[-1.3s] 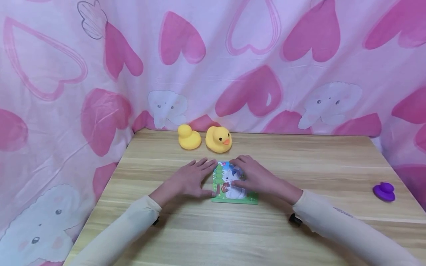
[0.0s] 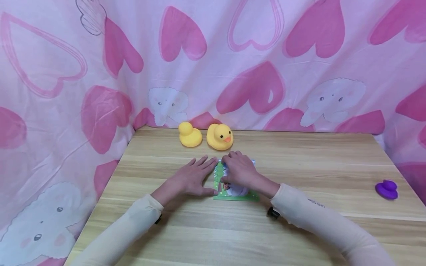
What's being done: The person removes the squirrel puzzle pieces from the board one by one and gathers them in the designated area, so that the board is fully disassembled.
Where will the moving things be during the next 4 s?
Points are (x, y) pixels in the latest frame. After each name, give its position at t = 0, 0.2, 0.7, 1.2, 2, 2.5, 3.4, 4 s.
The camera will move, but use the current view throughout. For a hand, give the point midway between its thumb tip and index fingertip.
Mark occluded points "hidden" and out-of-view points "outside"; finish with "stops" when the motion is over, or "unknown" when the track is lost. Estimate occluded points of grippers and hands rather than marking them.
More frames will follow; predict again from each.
puzzle piece with treetop and sky: (222, 167) (223, 167) (223, 166) (224, 167) (224, 165) (246, 159) (265, 162) (267, 162)
right hand: (222, 174) (222, 174) (221, 173) (223, 170) (225, 168) (247, 160) (262, 162) (236, 171)

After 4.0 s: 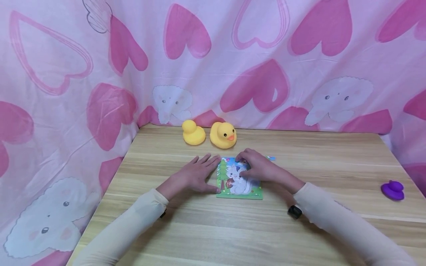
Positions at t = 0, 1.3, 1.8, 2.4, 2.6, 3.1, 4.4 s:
puzzle piece with blue sky and ear: (238, 163) (237, 164) (239, 162) (277, 155) (284, 159) (284, 162) (285, 163)
right hand: (239, 169) (238, 167) (241, 164) (281, 158) (288, 162) (288, 165) (248, 170)

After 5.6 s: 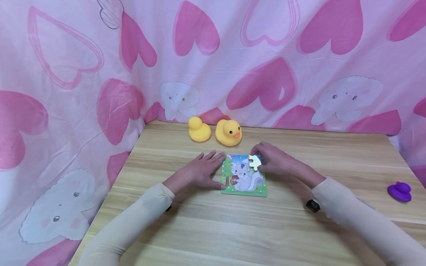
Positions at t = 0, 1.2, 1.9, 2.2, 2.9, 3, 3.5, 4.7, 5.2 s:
puzzle piece with sun and small trees: (255, 162) (308, 165) stops
puzzle piece with tree and squirrel cheek: (232, 173) (232, 173) (232, 173) (232, 173) (231, 173) (231, 173) (231, 172) (260, 170) (276, 176)
right hand: (257, 163) (311, 167) (278, 159) (249, 167) (232, 176) (232, 176) (230, 176) (262, 174) (275, 178)

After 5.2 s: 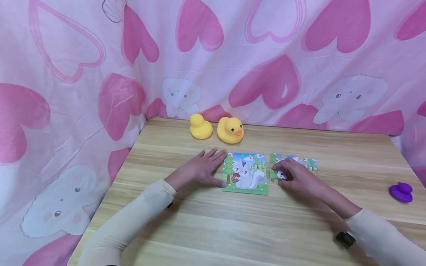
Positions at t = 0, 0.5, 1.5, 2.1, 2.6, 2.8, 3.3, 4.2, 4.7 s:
puzzle piece with white squirrel face: (245, 171) (245, 171) (246, 172) (245, 171) (265, 171) (281, 171) (294, 176) hidden hidden
right hand: (277, 177) (261, 173) (246, 172) (245, 171) (268, 169) (284, 170) (296, 177) (267, 174) (255, 177)

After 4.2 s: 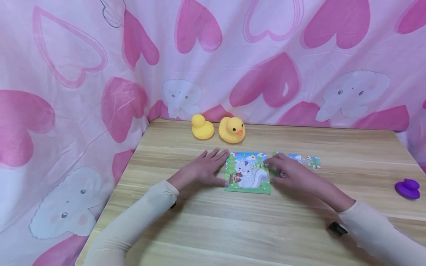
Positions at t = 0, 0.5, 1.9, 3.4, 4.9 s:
puzzle piece with white squirrel tail: (261, 173) (260, 173) (263, 171) (312, 178) (317, 180)
right hand: (269, 173) (256, 176) (265, 171) (309, 178) (237, 181)

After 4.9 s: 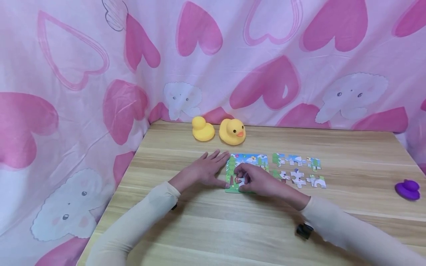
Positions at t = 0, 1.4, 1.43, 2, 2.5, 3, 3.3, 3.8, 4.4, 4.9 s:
puzzle piece with trunk and acorn: (236, 183) (237, 181) (237, 181) (268, 186) (283, 196) stops
right hand: (238, 182) (237, 183) (237, 183) (269, 188) (284, 197) (267, 189) (252, 188) (248, 185) stops

